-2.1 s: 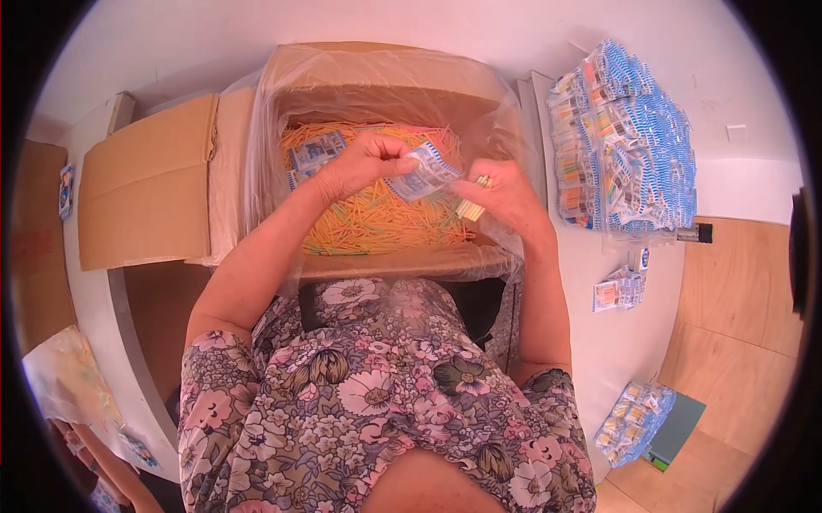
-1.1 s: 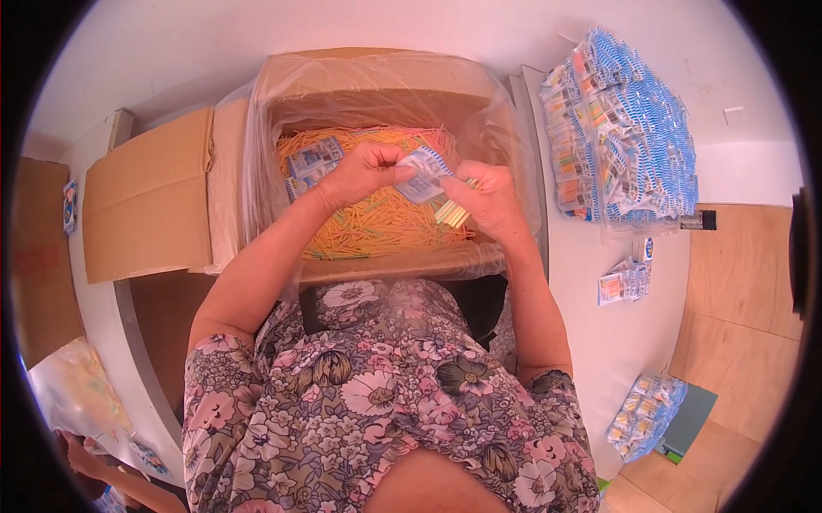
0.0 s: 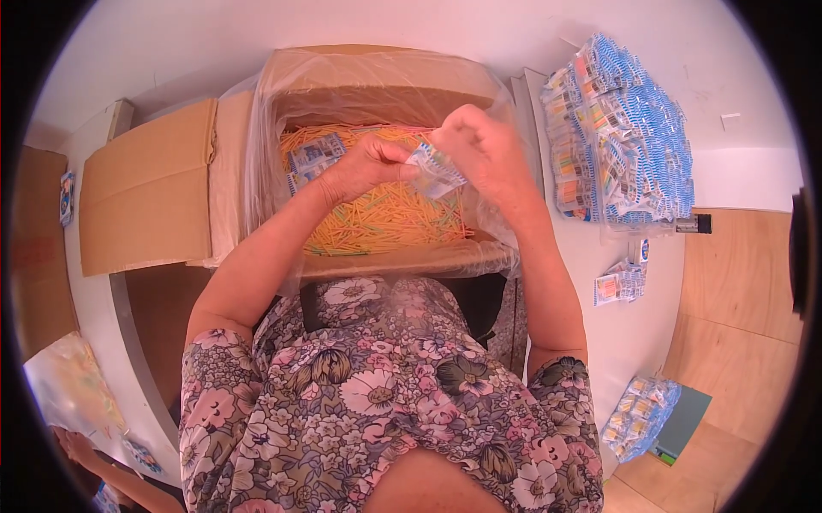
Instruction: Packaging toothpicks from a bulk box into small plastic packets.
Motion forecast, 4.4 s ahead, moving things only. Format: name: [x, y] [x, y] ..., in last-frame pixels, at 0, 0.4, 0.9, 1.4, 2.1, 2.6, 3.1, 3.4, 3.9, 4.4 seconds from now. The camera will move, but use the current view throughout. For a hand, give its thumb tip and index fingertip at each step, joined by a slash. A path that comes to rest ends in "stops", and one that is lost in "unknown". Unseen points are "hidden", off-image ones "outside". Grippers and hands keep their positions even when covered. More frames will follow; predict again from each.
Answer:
small blue-striped plastic packet: [434, 172] [468, 210] [614, 287] stops
small blue-striped plastic packet: hidden hidden hidden [330, 156] [365, 137] [369, 138] [371, 137] [373, 138] [375, 139] [392, 159]
bunch of green and yellow toothpicks: hidden hidden hidden hidden hidden [433, 157] [428, 147] [440, 128] [439, 211] [454, 227]
left hand: [417, 174]/[424, 172] [374, 164]/[380, 153] [327, 170]/[323, 146] [317, 159]/[314, 143] [344, 143]/[351, 131] [347, 143]/[357, 123] [352, 142]/[355, 127] [355, 143]/[357, 128] [357, 141]/[358, 129] [390, 160]/[396, 152]
right hand: [437, 138]/[446, 142] [492, 224]/[499, 205] [626, 286]/[641, 282] [456, 179]/[459, 177] [432, 171]/[431, 168] [424, 152]/[422, 162] [407, 129]/[413, 138] [424, 112]/[427, 123] [423, 175]/[431, 197] [439, 214]/[450, 232]

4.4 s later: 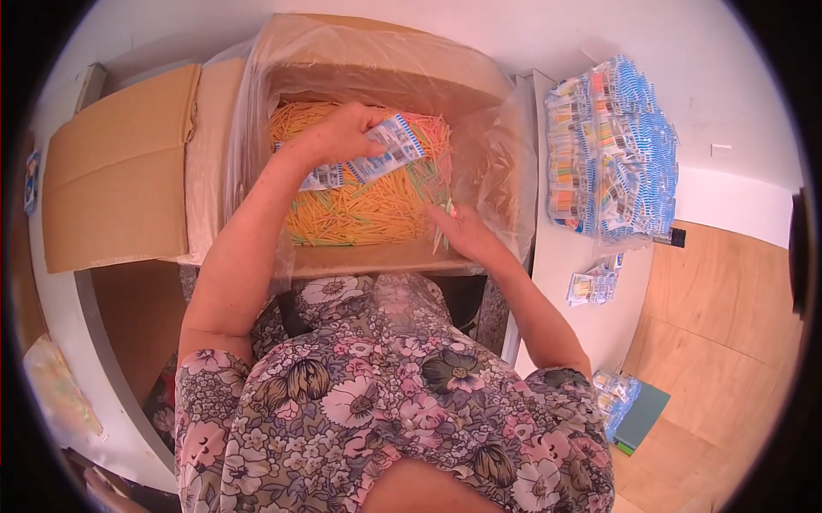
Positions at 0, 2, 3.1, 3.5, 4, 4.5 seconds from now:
small blue-striped plastic packet: [387, 149] [399, 165] [404, 166] [417, 154] [416, 161] [412, 168]
bunch of green and yellow toothpicks: [443, 224] [406, 123] [453, 152] [452, 210] stops
left hand: [385, 150]/[390, 142] [402, 159]/[408, 156] [404, 171]/[411, 169] [415, 148]/[429, 136] [416, 152]/[420, 154] [419, 153]/[422, 162]
right hand: [429, 210]/[437, 229] [422, 194]/[426, 181] [438, 148]/[439, 159] [438, 198]/[446, 202] [440, 185]/[448, 196] [439, 181]/[443, 195]

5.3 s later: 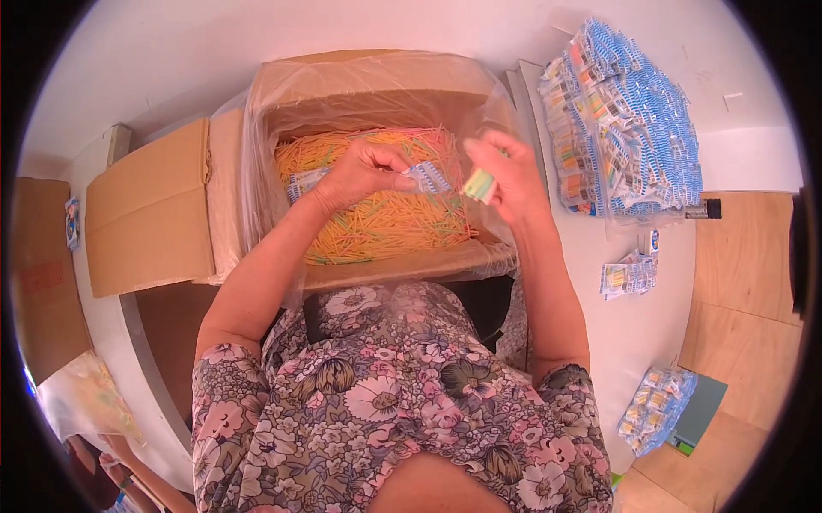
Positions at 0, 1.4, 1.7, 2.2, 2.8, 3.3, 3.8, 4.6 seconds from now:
small blue-striped plastic packet: [425, 180] [520, 239] [612, 279] stops
bunch of green and yellow toothpicks: [482, 181] [522, 243] hidden hidden hidden hidden hidden hidden
small blue-striped plastic packet: hidden hidden hidden [333, 178] [369, 157] [385, 126] [380, 125] [381, 118]
left hand: [408, 185]/[412, 180] [346, 180]/[349, 166] [321, 190]/[319, 165] [318, 182]/[314, 164] [367, 152]/[366, 155] [374, 123]/[363, 126] [370, 127]/[365, 126] [367, 120]/[360, 121]
right hand: [471, 145]/[484, 163] [548, 241]/[556, 222] [625, 275]/[637, 267] [537, 229]/[538, 221] [395, 152]/[398, 144] [461, 198]/[461, 198] [439, 186]/[442, 177] [436, 166]/[439, 162]

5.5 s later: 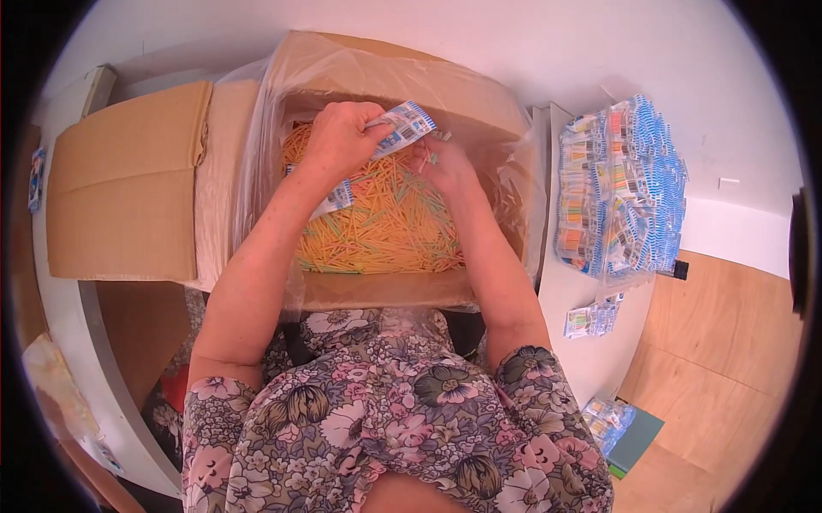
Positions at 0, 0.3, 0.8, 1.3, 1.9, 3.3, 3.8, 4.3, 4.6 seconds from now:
small blue-striped plastic packet: [401, 128] [397, 129] [397, 131] [419, 208] [435, 207] [437, 205] [438, 189] [443, 197] [437, 191]
bunch of green and pink toothpicks: [437, 149] [442, 150] [432, 147] [438, 164] [446, 166] [485, 175] [486, 234] [475, 192] [442, 186]
left hand: [386, 126]/[379, 122] [382, 127]/[375, 124] [386, 129]/[381, 130] [412, 212]/[417, 203] [426, 213]/[431, 208] [429, 207]/[435, 203] [421, 194]/[425, 189] [421, 204]/[428, 198] [423, 193]/[431, 189]
right hand: [423, 134]/[419, 132] [430, 131]/[427, 132] [418, 130]/[417, 139] [447, 136]/[418, 152] [431, 151]/[427, 131] [459, 166]/[464, 174] [476, 211]/[482, 219] [469, 163]/[476, 178] [470, 170]/[481, 161]

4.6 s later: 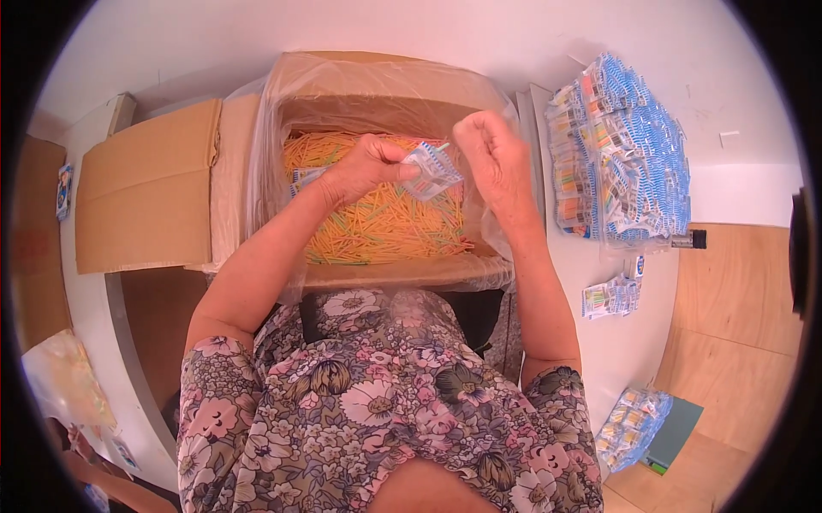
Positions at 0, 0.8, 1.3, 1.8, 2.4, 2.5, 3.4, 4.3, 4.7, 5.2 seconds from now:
small blue-striped plastic packet: [429, 172] [547, 263] [596, 288] [604, 290] [615, 293] stops
small blue-striped plastic packet: hidden hidden hidden [327, 178] [379, 150] [380, 147] [385, 116] [384, 110] stops
bunch of multicolored toothpicks: hidden hidden hidden hidden hidden hidden hidden [426, 134] [418, 139] [408, 144]
left hand: [416, 175]/[424, 171] [332, 175]/[329, 161] [308, 186]/[309, 163] [312, 157]/[311, 153] [379, 145]/[379, 151] [378, 141]/[374, 147] [375, 121]/[368, 121] [370, 117]/[366, 119] stops
right hand: [448, 141]/[460, 134] [574, 267]/[585, 249] [600, 285]/[617, 277] [591, 272]/[603, 260] [398, 146]/[403, 152] [398, 138]/[404, 144] [397, 166]/[396, 159] [402, 127]/[400, 132] [384, 153]/[388, 146] [407, 152]/[403, 146]

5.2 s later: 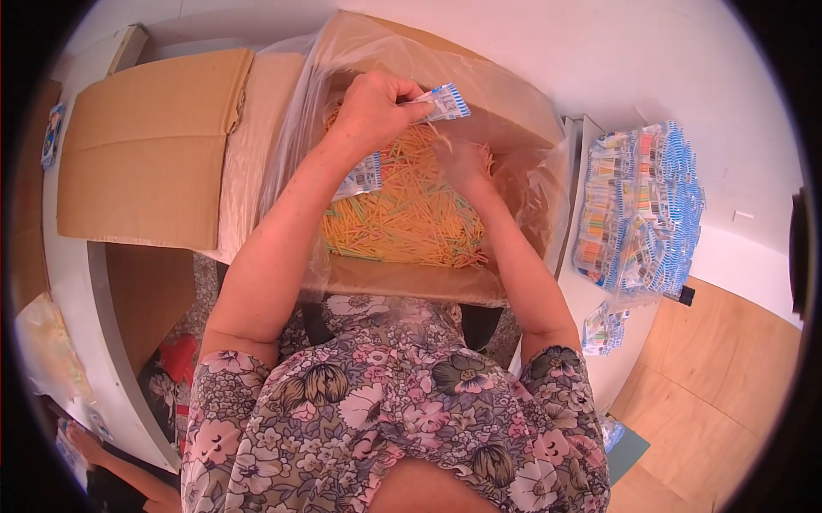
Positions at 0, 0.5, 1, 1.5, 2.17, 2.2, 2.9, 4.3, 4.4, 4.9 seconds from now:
small blue-striped plastic packet: [441, 104] [435, 108] [425, 132] [446, 221] [461, 219] [459, 221] [472, 190] [467, 220] [466, 219] [469, 207]
bunch of multicolored toothpicks: [442, 140] [443, 131] [462, 155] [469, 182] [474, 179] [469, 183] [468, 257] [510, 205] [502, 205] [518, 220]
left hand: [423, 109]/[417, 108] [418, 110]/[414, 110] [425, 126]/[421, 130] [438, 219]/[440, 210] [449, 216]/[452, 209] [448, 216]/[451, 209] [455, 191]/[464, 188] [452, 221]/[457, 215] [449, 220]/[455, 214] [456, 209]/[464, 203]
right hand: [439, 148]/[436, 140] [426, 121]/[420, 127] [456, 119]/[448, 135] [495, 147]/[457, 151] [500, 162]/[488, 163] [485, 164]/[481, 164] [466, 241]/[473, 244] [509, 178]/[512, 190] [492, 182]/[499, 195] [522, 181]/[526, 204]

